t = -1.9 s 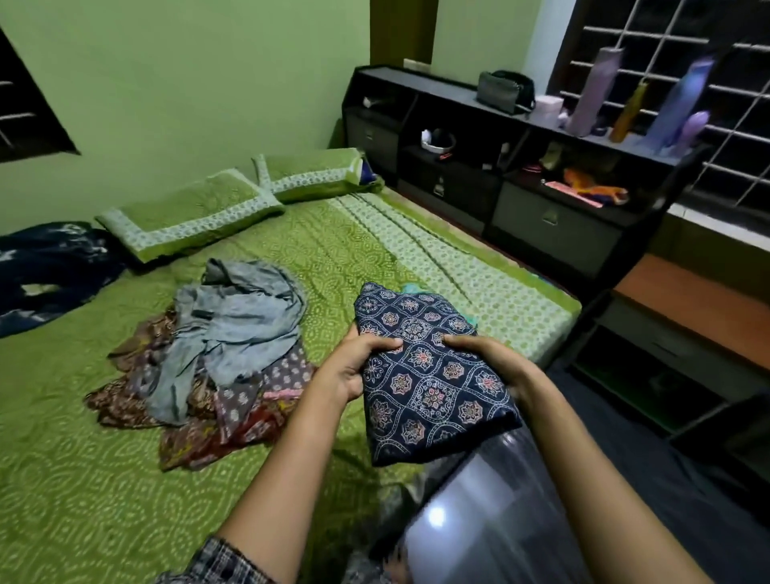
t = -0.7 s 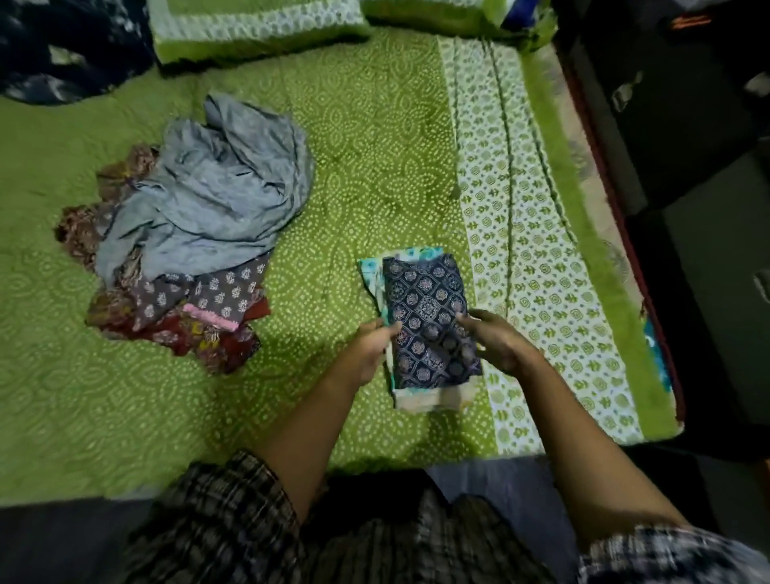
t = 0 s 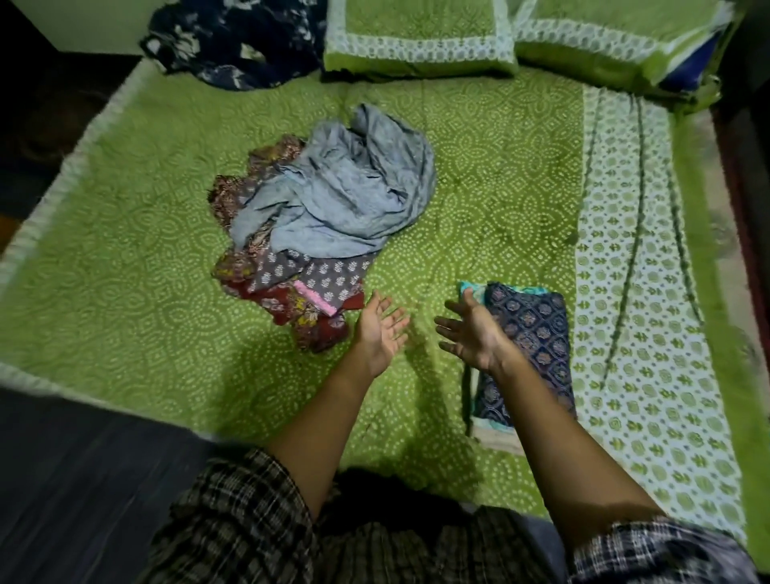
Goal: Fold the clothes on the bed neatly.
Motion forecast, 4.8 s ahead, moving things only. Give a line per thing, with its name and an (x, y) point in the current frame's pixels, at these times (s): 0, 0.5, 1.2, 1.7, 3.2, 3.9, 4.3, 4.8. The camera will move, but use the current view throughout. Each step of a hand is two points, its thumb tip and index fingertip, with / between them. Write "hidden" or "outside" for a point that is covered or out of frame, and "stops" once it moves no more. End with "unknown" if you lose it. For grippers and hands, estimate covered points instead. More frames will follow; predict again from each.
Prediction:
light blue-grey garment: (346, 190) (346, 190) (346, 190) (347, 196) (313, 200) (209, 75) (227, 105) (252, 140)
dark grey garment with white motifs: (319, 275) (319, 275) (319, 275) (311, 282) (128, 159) (148, 152) (14, 188) (19, 214)
left hand: (379, 290)/(396, 297) (242, 234)/(263, 243) (255, 226)/(268, 240) (276, 234)/(270, 231) outside outside outside outside
right hand: (464, 290)/(442, 304) (323, 244)/(308, 254) (307, 240)/(311, 252) (318, 250)/(315, 244) outside (265, 32)/(266, 35) outside outside

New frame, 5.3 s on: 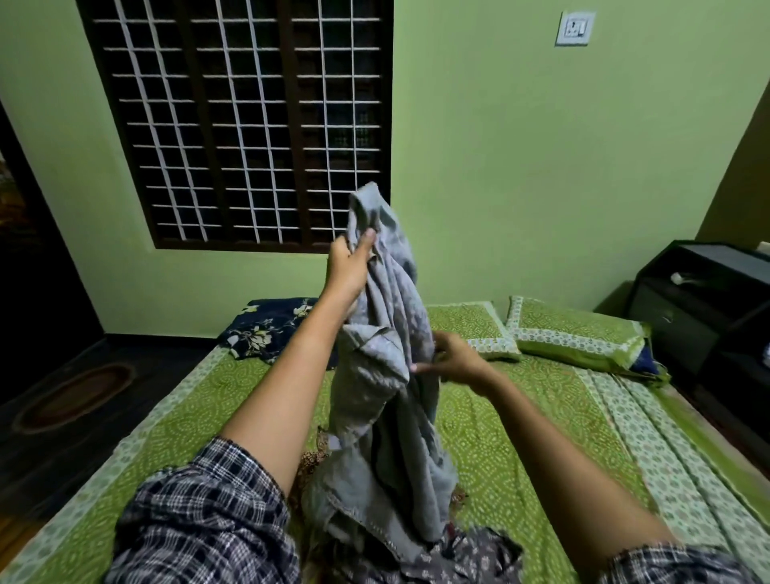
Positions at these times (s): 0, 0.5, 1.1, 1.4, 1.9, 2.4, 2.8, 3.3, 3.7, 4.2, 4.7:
light blue-grey garment: (385, 391) (395, 411) (411, 386) (411, 402) (390, 418) (360, 421) (381, 417) (384, 428) (394, 423) (374, 446) (374, 446)
left hand: (371, 231)/(373, 235) (367, 276)/(354, 244) (422, 446)/(452, 406) (388, 400)/(397, 399) (379, 268)/(387, 273) (360, 253)/(364, 275) (310, 273)/(317, 289) (362, 323)/(359, 308) (353, 320)/(356, 322) (368, 278)/(386, 304) (344, 305)/(314, 317)
right hand: (411, 368)/(416, 356) (438, 245)/(433, 258) (452, 223)/(448, 224) (467, 223)/(461, 219) (399, 316)/(415, 299) (418, 348)/(411, 337) (412, 297)/(429, 299) (460, 234)/(461, 256) (470, 235)/(465, 256) (386, 307)/(398, 309) (427, 334)/(430, 343)

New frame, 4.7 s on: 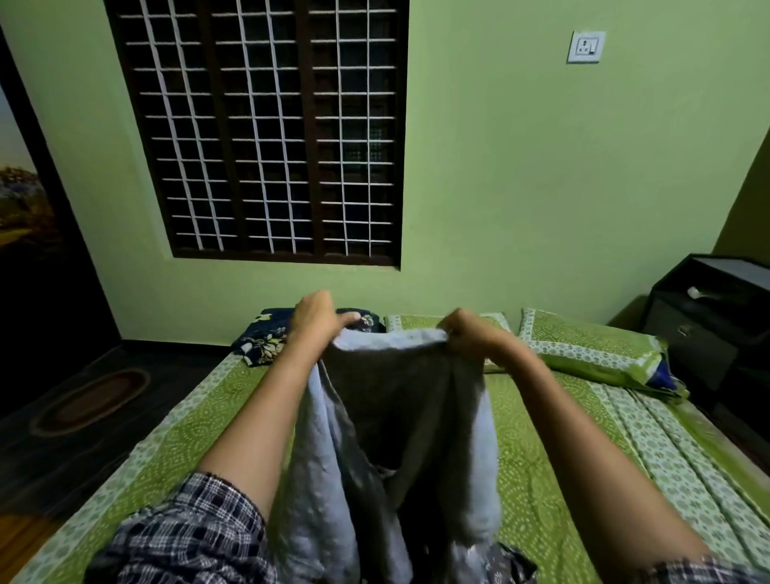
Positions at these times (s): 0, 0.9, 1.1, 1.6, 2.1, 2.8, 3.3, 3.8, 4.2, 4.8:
light blue-grey garment: (391, 452) (404, 436) (397, 421) (399, 419) (406, 441) (395, 421) (424, 448) (441, 450) (440, 473) (446, 436)
left hand: (362, 312)/(334, 324) (418, 305)/(394, 333) (404, 356)/(403, 366) (369, 275)/(404, 281) (441, 332)/(426, 308) (394, 268)/(400, 266) (309, 357)/(305, 350) (352, 341)/(360, 356) (324, 395)/(311, 391) (286, 345)/(302, 338)
right hand: (444, 341)/(446, 351) (477, 331)/(474, 339) (430, 288)/(422, 282) (445, 375)/(445, 368) (418, 306)/(417, 302) (440, 309)/(423, 338) (517, 327)/(512, 318) (521, 323)/(523, 331) (538, 333)/(537, 332) (553, 336)/(555, 340)

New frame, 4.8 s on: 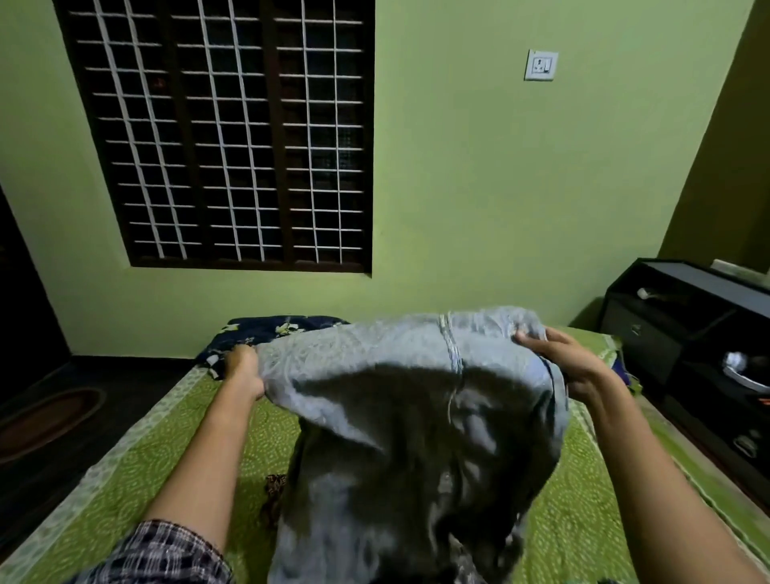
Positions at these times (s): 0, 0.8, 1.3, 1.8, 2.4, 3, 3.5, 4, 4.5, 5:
light blue-grey garment: (415, 440) (402, 447) (407, 415) (384, 408) (387, 419) (370, 450) (294, 444) (112, 453) (26, 484) (151, 411)
left hand: (252, 355)/(269, 348) (326, 270)/(332, 284) (418, 253)/(428, 252) (420, 265)/(400, 268) (338, 265)/(309, 282) (351, 373)/(352, 351) (181, 328)/(188, 319) outside/(1, 324) outside (95, 283)/(90, 284)
right hand: (514, 338)/(516, 341) (493, 320)/(488, 328) unknown

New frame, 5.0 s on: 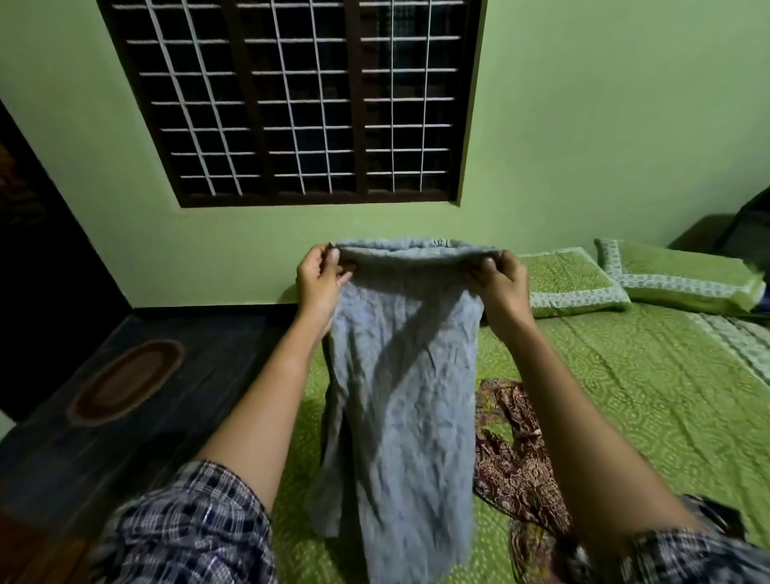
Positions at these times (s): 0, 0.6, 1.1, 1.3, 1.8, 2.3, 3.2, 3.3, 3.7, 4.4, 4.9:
light blue-grey garment: (403, 403) (390, 363) (375, 553) outside outside outside outside outside outside outside outside
left hand: (335, 254)/(341, 258) (322, 372)/(328, 365) outside outside outside outside outside/(304, 581) (313, 572)/(301, 567) (323, 532)/(313, 539) (375, 547)/(372, 526) outside/(376, 551)
right hand: (483, 265)/(472, 262) (470, 387)/(462, 378) outside outside outside outside (342, 564)/(341, 545) (338, 566)/(337, 546) (342, 559)/(340, 547) (401, 506)/(398, 508) (403, 542)/(393, 541)

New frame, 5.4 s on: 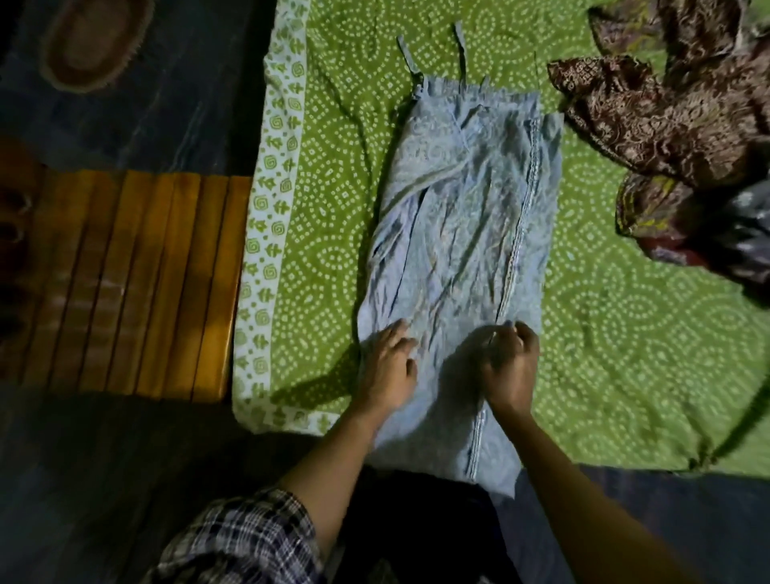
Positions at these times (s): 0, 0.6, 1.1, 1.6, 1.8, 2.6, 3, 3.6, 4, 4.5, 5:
light blue-grey garment: (461, 277) (454, 286) (456, 280) (469, 216) (467, 215) (458, 292) (460, 333) (453, 325) (451, 326) (458, 340) (464, 308)
left hand: (411, 360)/(414, 340) (399, 428)/(377, 419) (392, 428)/(395, 428) (439, 250)/(442, 258) (434, 351)/(437, 280) (386, 416)/(421, 397) (396, 348)/(421, 333) (406, 425)/(430, 340) (381, 420)/(426, 357) (404, 384)/(419, 361) (433, 311)/(435, 274)
right hand: (488, 352)/(494, 334) (474, 434)/(495, 461) (513, 443)/(531, 423) (523, 265)/(535, 251) (458, 332)/(473, 273) (519, 416)/(457, 407) (522, 374)/(511, 358) (463, 460)/(473, 359) (483, 449)/(464, 377) (516, 394)/(494, 370) (455, 299)/(451, 270)

